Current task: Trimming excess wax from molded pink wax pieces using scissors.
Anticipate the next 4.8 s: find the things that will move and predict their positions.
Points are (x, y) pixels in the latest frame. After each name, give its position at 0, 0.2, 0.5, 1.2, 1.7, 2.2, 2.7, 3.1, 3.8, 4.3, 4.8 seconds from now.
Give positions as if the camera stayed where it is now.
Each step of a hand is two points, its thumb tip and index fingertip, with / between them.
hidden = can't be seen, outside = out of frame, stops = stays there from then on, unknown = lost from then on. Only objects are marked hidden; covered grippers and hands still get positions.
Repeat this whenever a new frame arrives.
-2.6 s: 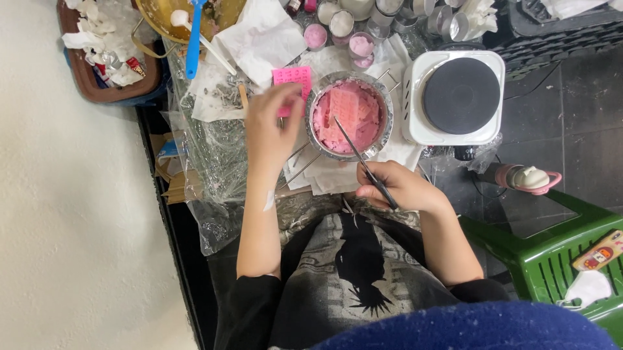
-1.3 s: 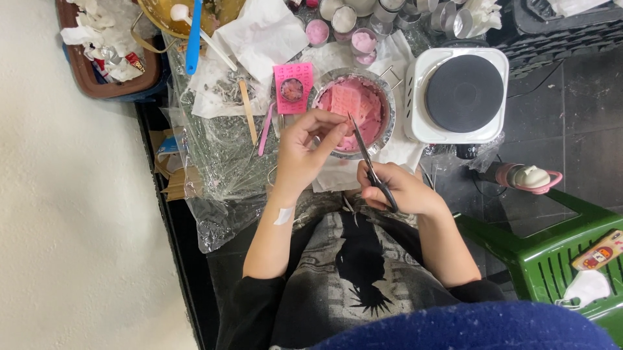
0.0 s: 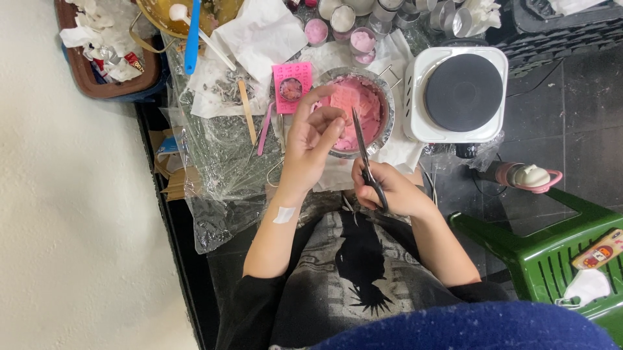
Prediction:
black-handled scissors: (366, 161) (369, 160) (366, 160) (367, 157) (367, 155) (368, 156) (367, 153) (364, 153) (366, 158) (369, 161) (378, 154)
small pink wax piece: (343, 120) (341, 117) (345, 114) (359, 120) (365, 121) (367, 123) (364, 120) (359, 121) (351, 122) (346, 123) (289, 95)
left hand: (342, 123)/(338, 105) (342, 123)/(341, 109) (344, 121)/(341, 108) (355, 128)/(354, 112) (359, 127)/(361, 120) (362, 129)/(365, 123) (361, 128)/(362, 123) (359, 129)/(356, 123) (349, 127)/(336, 108) (343, 127)/(328, 103) (290, 98)/(276, 85)
right hand: (359, 193)/(365, 189) (359, 189)/(366, 186) (358, 192)/(358, 185) (355, 188)/(357, 181) (351, 183)/(351, 171) (358, 184)/(353, 174) (354, 182)/(357, 176) (352, 181)/(358, 178) (355, 186)/(365, 182) (359, 188)/(376, 182) (368, 180)/(380, 180)

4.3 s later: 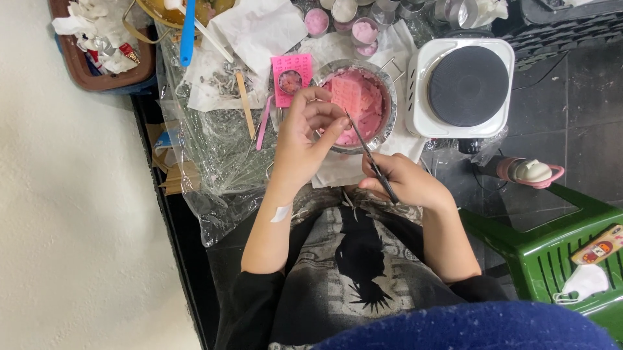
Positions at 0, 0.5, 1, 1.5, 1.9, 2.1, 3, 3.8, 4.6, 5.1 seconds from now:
black-handled scissors: (371, 157) (380, 150) (379, 151) (384, 154) (386, 153) (389, 152) (361, 169) (362, 165) (372, 163) (380, 167)
molded pink wax slab: (347, 96) (347, 96) (347, 96) (347, 96) (347, 96) (351, 107) (342, 97) (346, 102) (339, 86) (324, 107)
small pink wax piece: (348, 119) (289, 89) hidden hidden hidden hidden hidden hidden hidden hidden
left hand: (345, 123)/(330, 98) (290, 92)/(276, 79) (328, 103)/(324, 83) (361, 116)/(366, 94) (335, 128)/(321, 121) (330, 126)/(319, 123) (331, 130)/(334, 117) (335, 137)/(329, 117) (325, 87)/(320, 68) (314, 104)/(305, 86)
right hand: (360, 184)/(378, 179) (370, 176)/(382, 177) (376, 177)/(379, 180) (399, 180)/(384, 186) (399, 174)/(385, 183) (400, 172)/(385, 180) (354, 199)/(358, 192) (350, 191)/(364, 188) (354, 186)/(370, 181) (360, 188)/(372, 172)

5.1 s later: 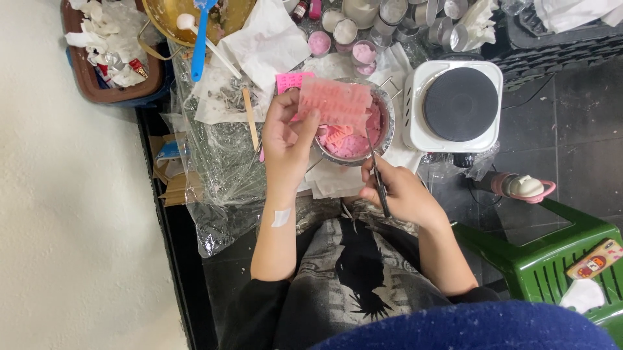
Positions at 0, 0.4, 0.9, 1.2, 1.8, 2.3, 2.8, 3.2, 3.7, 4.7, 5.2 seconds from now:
black-handled scissors: (376, 173) (371, 168) (369, 167) (369, 166) (368, 166) (367, 172) (383, 185) (385, 185) (386, 185) (377, 167) (378, 165)
molded pink wax slab: (334, 104) (329, 108) (324, 113) (323, 114) (322, 119) (317, 117) (317, 116) (322, 116) (323, 116) (340, 121) (341, 122)
left hand: (314, 112)/(305, 95) (317, 122)/(307, 109) (318, 126)/(307, 113) (320, 127)/(309, 113) (319, 131)/(308, 115) (313, 128)/(302, 108) (313, 111)/(306, 79) (322, 111)/(319, 79) (322, 114)/(316, 82) (337, 135)/(320, 115) (336, 134)/(319, 112)
right hand: (357, 193)/(369, 178) (353, 190)/(367, 181) (352, 189)/(368, 185) (353, 188)/(367, 184) (351, 188)/(365, 186) (351, 199)/(366, 190) (368, 209)/(379, 199) (371, 209)/(382, 200) (368, 209)/(375, 191) (356, 192)/(366, 183) (356, 191)/(368, 182)

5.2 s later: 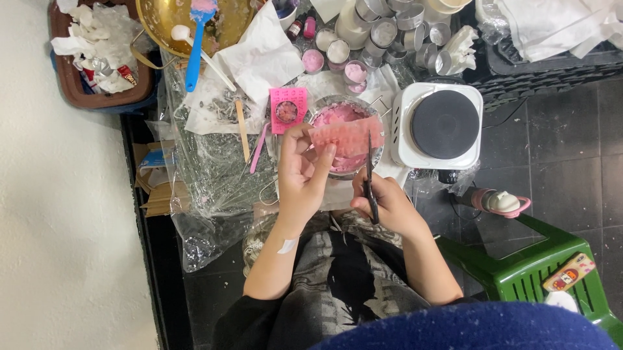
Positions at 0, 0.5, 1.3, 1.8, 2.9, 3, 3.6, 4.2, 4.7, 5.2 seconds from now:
black-handled scissors: (370, 178) (373, 174) (369, 177) (396, 176) (394, 140) (395, 144) (395, 143) (393, 142) (396, 144) (361, 180)
molded pink wax slab: (346, 137) (348, 141) (341, 150) (338, 152) (342, 157) (341, 159) (344, 163) (342, 155) (321, 150) (326, 151)
left hand: (332, 148)/(315, 126) (335, 152)/(327, 126) (346, 134)/(347, 124) (338, 129)/(342, 125) (350, 151)/(354, 140) (352, 159)/(353, 147) (351, 163)/(352, 155) (330, 159)/(318, 135) (326, 151)/(314, 136) (334, 152)/(320, 127)
right hand: (350, 203)/(360, 195) (351, 196)/(365, 192) (354, 197)/(372, 189) (373, 189)/(375, 175) (363, 157)/(364, 155) (363, 163)/(363, 158) (363, 162)/(363, 159) (370, 141)/(374, 122) (368, 160)/(370, 140) (362, 211)/(349, 200)

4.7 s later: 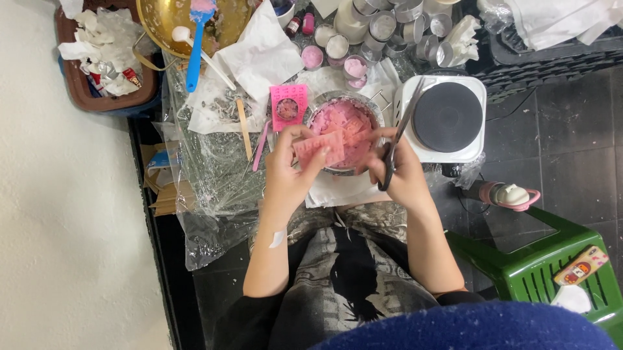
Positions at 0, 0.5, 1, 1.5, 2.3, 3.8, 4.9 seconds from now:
black-handled scissors: (396, 141) (360, 178) (357, 181) (353, 187) (354, 183) (355, 186) (387, 199)
molded pink wax slab: (320, 149) (324, 150) (319, 147) (308, 138) (310, 140) (309, 138) (326, 139)
left hand: (325, 150)/(313, 135) (332, 150)/(318, 126) (326, 147)/(311, 125) (315, 140)/(296, 120) (318, 143)/(298, 122) (316, 137)/(295, 114) (336, 148)/(334, 112)
right hand: (368, 158)/(370, 138) (362, 209)/(349, 199) (349, 216)/(351, 202) (337, 212)/(353, 200) (337, 203)/(355, 194) (342, 214)/(357, 197) (385, 228)/(391, 218)

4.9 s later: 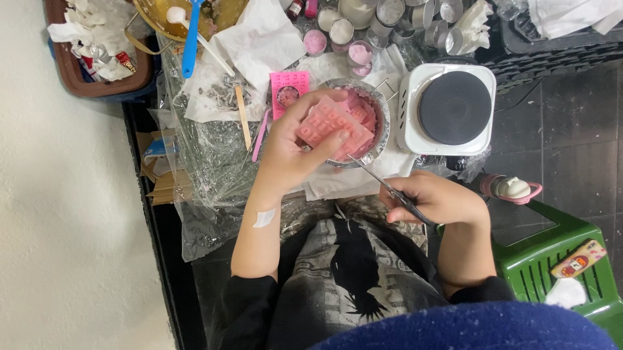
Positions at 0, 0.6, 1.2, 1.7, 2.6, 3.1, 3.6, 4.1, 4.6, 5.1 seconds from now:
black-handled scissors: (392, 192) (395, 187) (387, 177) (376, 173) (363, 180) stops
molded pink wax slab: (334, 127) (339, 125) (310, 113) (304, 111) (284, 118) stops
small pink wax piece: hidden hidden (330, 142) (315, 137) (337, 144) (340, 135) (354, 147) (360, 149) (351, 142) (346, 139)
left hand: (343, 137)/(342, 98) (349, 152)/(344, 92) (327, 148)/(292, 93) (317, 138)/(282, 93) (335, 154)/(321, 119) (336, 148)/(338, 126) (347, 155)/(345, 145) (355, 155)/(355, 147) (346, 149)/(338, 133) (343, 146)/(333, 126)
right hand: (389, 221)/(396, 211) (389, 213)/(397, 201) (385, 200)/(389, 198) (369, 197)/(377, 197) (362, 215)/(351, 203) (360, 212)/(351, 200) (361, 212)/(346, 200) (362, 207)/(353, 199) (352, 209)/(358, 199) (350, 207)/(363, 200)

